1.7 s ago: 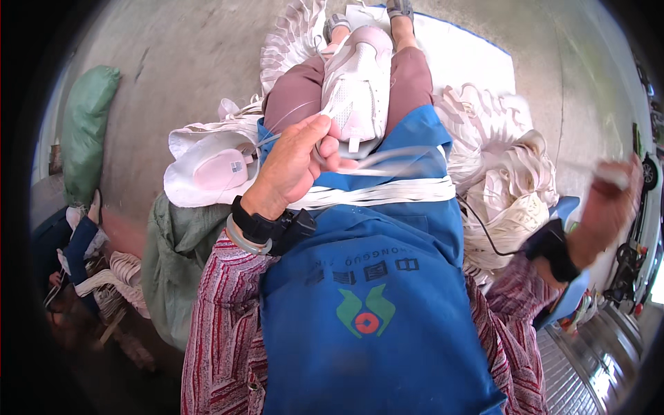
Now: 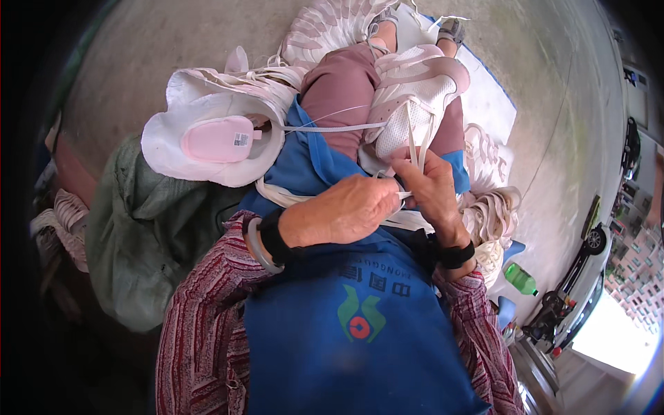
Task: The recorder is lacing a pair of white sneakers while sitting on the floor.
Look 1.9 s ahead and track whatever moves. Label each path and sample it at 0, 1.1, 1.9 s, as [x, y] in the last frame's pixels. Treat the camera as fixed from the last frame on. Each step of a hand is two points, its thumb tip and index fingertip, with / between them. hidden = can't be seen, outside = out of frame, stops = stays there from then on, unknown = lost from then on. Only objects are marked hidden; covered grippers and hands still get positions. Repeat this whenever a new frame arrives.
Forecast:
white shoelace: [413, 154] [374, 187] [378, 182]
left hand: [398, 201]/[387, 202] [358, 154]/[352, 157] [365, 182]/[364, 156]
right hand: [402, 157]/[394, 159] [390, 152]/[410, 120] [382, 164]/[400, 130]

